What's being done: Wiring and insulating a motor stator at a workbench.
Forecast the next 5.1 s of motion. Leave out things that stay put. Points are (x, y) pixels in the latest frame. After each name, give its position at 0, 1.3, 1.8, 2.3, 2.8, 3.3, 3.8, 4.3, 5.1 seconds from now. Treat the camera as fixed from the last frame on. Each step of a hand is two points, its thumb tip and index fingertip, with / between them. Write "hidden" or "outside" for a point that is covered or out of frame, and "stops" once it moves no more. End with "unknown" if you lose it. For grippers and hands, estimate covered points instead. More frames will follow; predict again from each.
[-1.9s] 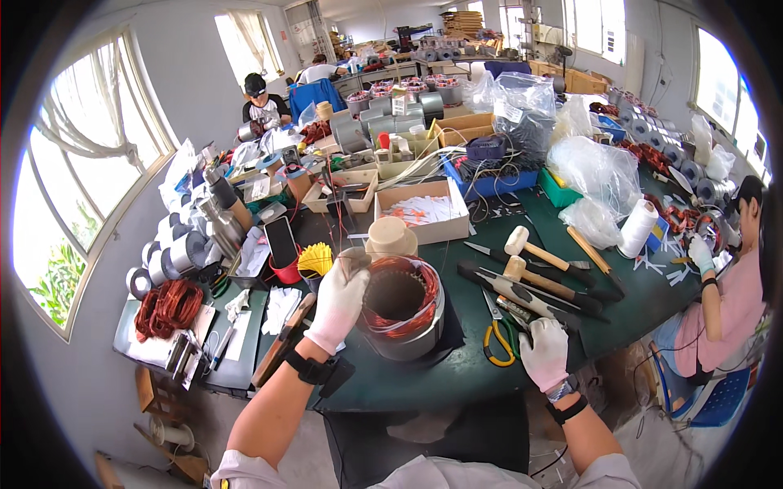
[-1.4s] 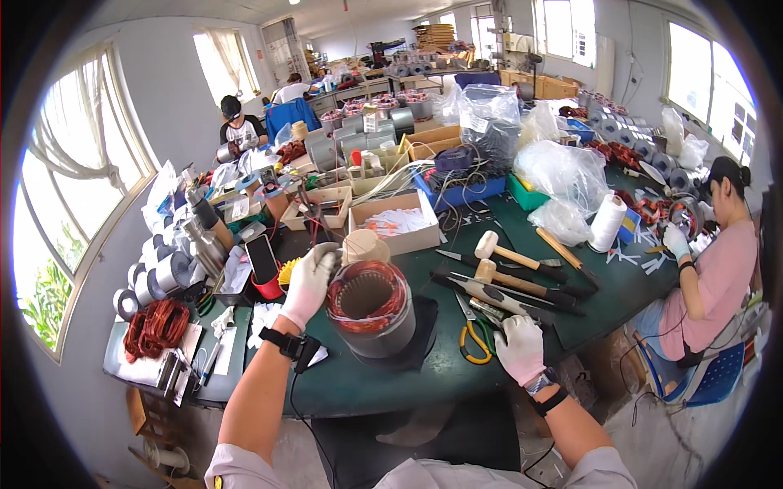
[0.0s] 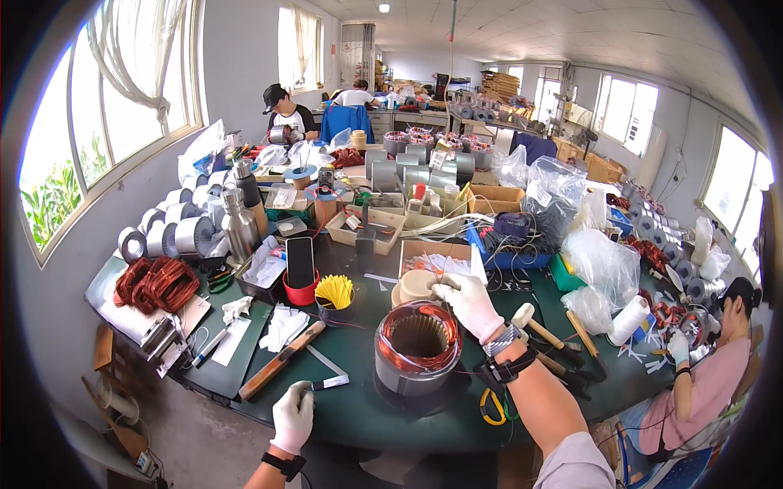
long white insulating sleeve: hidden hidden hidden hidden hidden (450, 412) (398, 441) (395, 436) (349, 365)
long white insulating sleeve: hidden hidden hidden hidden hidden (458, 409) (403, 444) (402, 439) (357, 371)
left hand: (309, 394)/(308, 386) (313, 396)/(307, 385) (309, 398)/(303, 386) (312, 398)/(307, 386) (314, 397)/(311, 385) (408, 439)/(414, 424) (421, 442)/(424, 432) (420, 440)/(421, 432) (373, 388)/(380, 392)
right hand: (437, 291)/(431, 287) (613, 297)/(613, 293) (605, 300)/(605, 302) (601, 304)/(601, 308) (606, 300)/(608, 306) (455, 436)/(459, 433) (435, 457)/(432, 457) (422, 470)/(423, 448) (529, 274)/(514, 266)

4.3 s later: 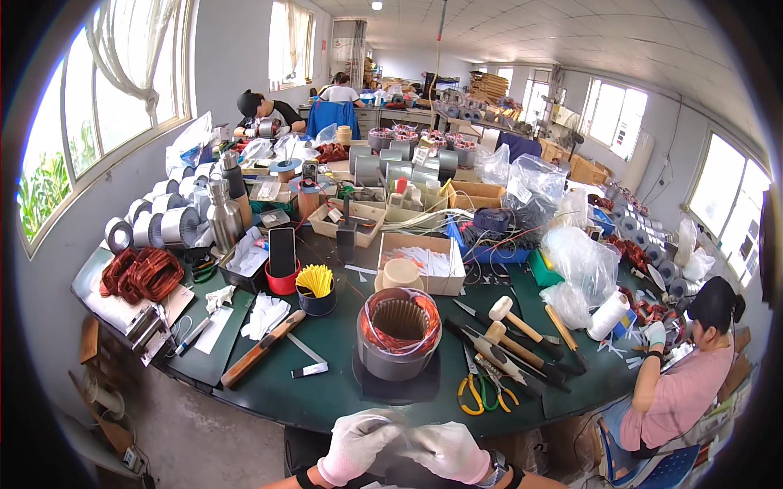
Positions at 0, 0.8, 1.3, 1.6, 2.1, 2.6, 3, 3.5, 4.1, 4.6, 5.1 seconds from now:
long white insulating sleeve: (373, 422) (329, 346) (328, 297) (330, 267) (256, 242) (242, 240) (313, 253) (406, 254) (409, 291) (426, 297) (416, 317)
long white insulating sleeve: (379, 425) (335, 356) (330, 303) (329, 265) (234, 256) (218, 257) (327, 293) (415, 290) (410, 305) (338, 347) (433, 356)
left hand: (397, 427)/(399, 419) (350, 373)/(357, 377) (343, 311)/(356, 301) (357, 282)/(367, 270) (306, 246)/(319, 242) (297, 246)/(303, 228) (375, 287)/(383, 280) (424, 299)/(423, 293) (386, 319)/(378, 314) (340, 360)/(337, 358) (425, 349)/(420, 339)
right hand: (400, 456)/(401, 435) (498, 257)/(483, 250) (427, 332)/(427, 295) (406, 310)/(395, 294) (398, 314)/(391, 297) (400, 310)/(393, 296) (406, 308)/(400, 288) (424, 317)/(419, 315) (422, 326)/(424, 321) (427, 326)/(432, 324) (462, 285)/(452, 286)

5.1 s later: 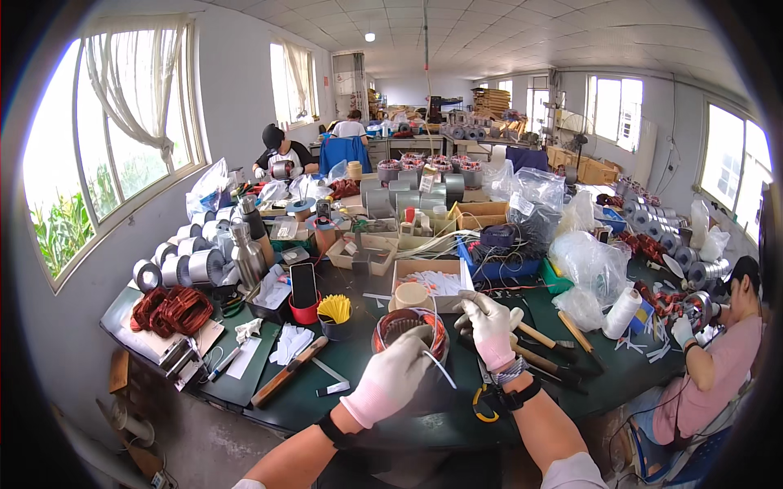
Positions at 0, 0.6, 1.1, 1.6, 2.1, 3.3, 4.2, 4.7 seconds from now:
long white insulating sleeve: (431, 332) (428, 353) stops
long white insulating sleeve: (438, 366) (399, 310) (390, 317) (415, 332) (469, 353) (497, 296) (470, 303) (451, 297)
left hand: (429, 359)/(425, 351) (421, 308)/(427, 299) (415, 307)/(421, 301) (427, 309)/(430, 303) (455, 329)/(451, 326) (351, 364)/(358, 352) (347, 412)/(348, 405) (351, 414)/(353, 408)
right hand: (465, 301)/(457, 303) (462, 314)/(457, 300) (450, 325)/(445, 312) (452, 327)/(447, 315) (460, 333)/(461, 308) (465, 318)/(464, 319) (483, 307)/(476, 307) (476, 294)/(468, 296)

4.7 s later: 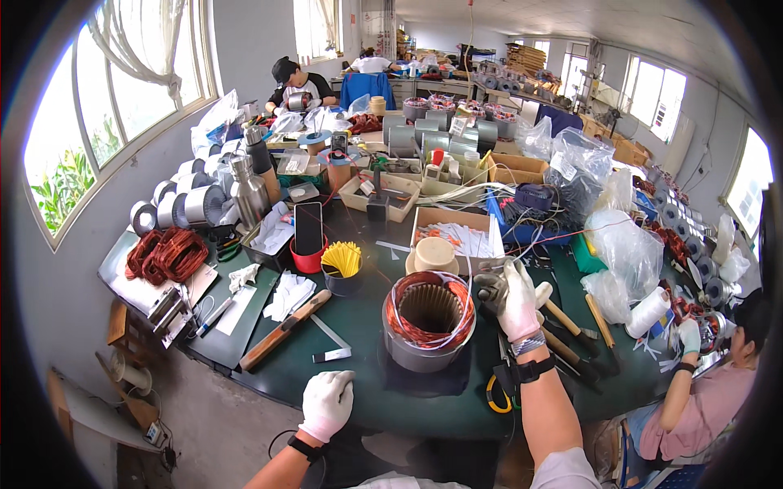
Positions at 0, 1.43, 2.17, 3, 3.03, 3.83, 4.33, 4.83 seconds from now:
long white insulating sleeve: (487, 265) (521, 270) (471, 276) stops
short white insulating sleeve: hidden hidden hidden hidden hidden hidden (540, 346) (396, 406)
short white insulating sleeve: hidden hidden hidden hidden hidden hidden (544, 350) (390, 403)
left hand: (349, 384)/(352, 378) (350, 378)/(354, 366) (390, 367)/(402, 351) (415, 379)/(425, 361) (415, 379)/(425, 361) (351, 386)/(353, 375) (387, 401)/(391, 384) (394, 407)/(401, 400)
right hand: (510, 262)/(500, 262) (478, 301)/(478, 292) (613, 305)/(612, 305) (609, 304)/(608, 302) (609, 304)/(609, 302) (612, 311)/(611, 313) (554, 348)/(553, 351) (408, 426)/(408, 406)

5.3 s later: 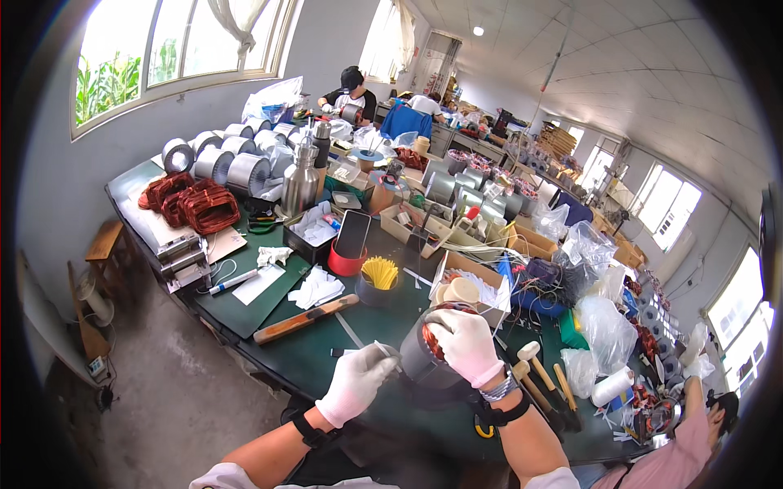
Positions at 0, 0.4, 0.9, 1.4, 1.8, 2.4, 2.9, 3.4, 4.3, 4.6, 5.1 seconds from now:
short white insulating sleeve: (383, 348) (384, 313) (403, 256) (396, 257) (396, 257) (409, 264) (413, 264) (452, 269) (448, 352) hidden hidden
short white insulating sleeve: hidden hidden hidden hidden hidden hidden hidden (440, 276) (409, 289) (399, 293) (343, 252)
left hand: (389, 360)/(396, 359) (392, 327)/(399, 323) (401, 265)/(411, 255) (390, 258)/(401, 250) (389, 266)/(401, 260) (405, 264)/(412, 260) (411, 267)/(415, 261) (436, 298)/(434, 292) (418, 323)/(420, 317) (404, 307)/(409, 309) (358, 258)/(370, 255)
right hand: (432, 328)/(429, 318) (429, 325)/(422, 311) (430, 298)/(426, 281) (425, 301)/(422, 284) (425, 301)/(423, 285) (427, 300)/(426, 284) (429, 300)/(427, 285) (432, 321)/(433, 317) (445, 297)/(452, 304) (427, 335)/(426, 314) (400, 310)/(398, 290)

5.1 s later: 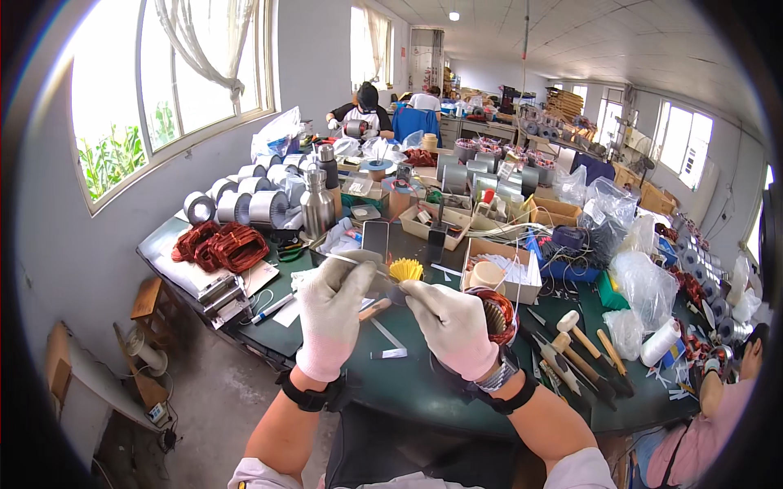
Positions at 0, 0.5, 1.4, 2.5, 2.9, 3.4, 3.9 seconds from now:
motor stator with copper windings: (492, 318) (492, 318) (492, 318) (479, 329) (479, 330) (472, 329) (472, 329)
short white insulating sleeve: (349, 260) (347, 259) (392, 272) (460, 288) stops
left hand: (362, 263)/(373, 258) (361, 264)/(371, 258) (402, 287)/(405, 285) (453, 338)/(458, 330) (428, 343)/(429, 312) (396, 361)/(396, 341) (385, 384)/(383, 374)
right hand: (413, 303)/(407, 285) (416, 299)/(409, 285) (415, 307)/(411, 288) (481, 375)/(485, 355) (478, 358)/(486, 341) (486, 369)/(495, 353) (523, 410)/(530, 398)

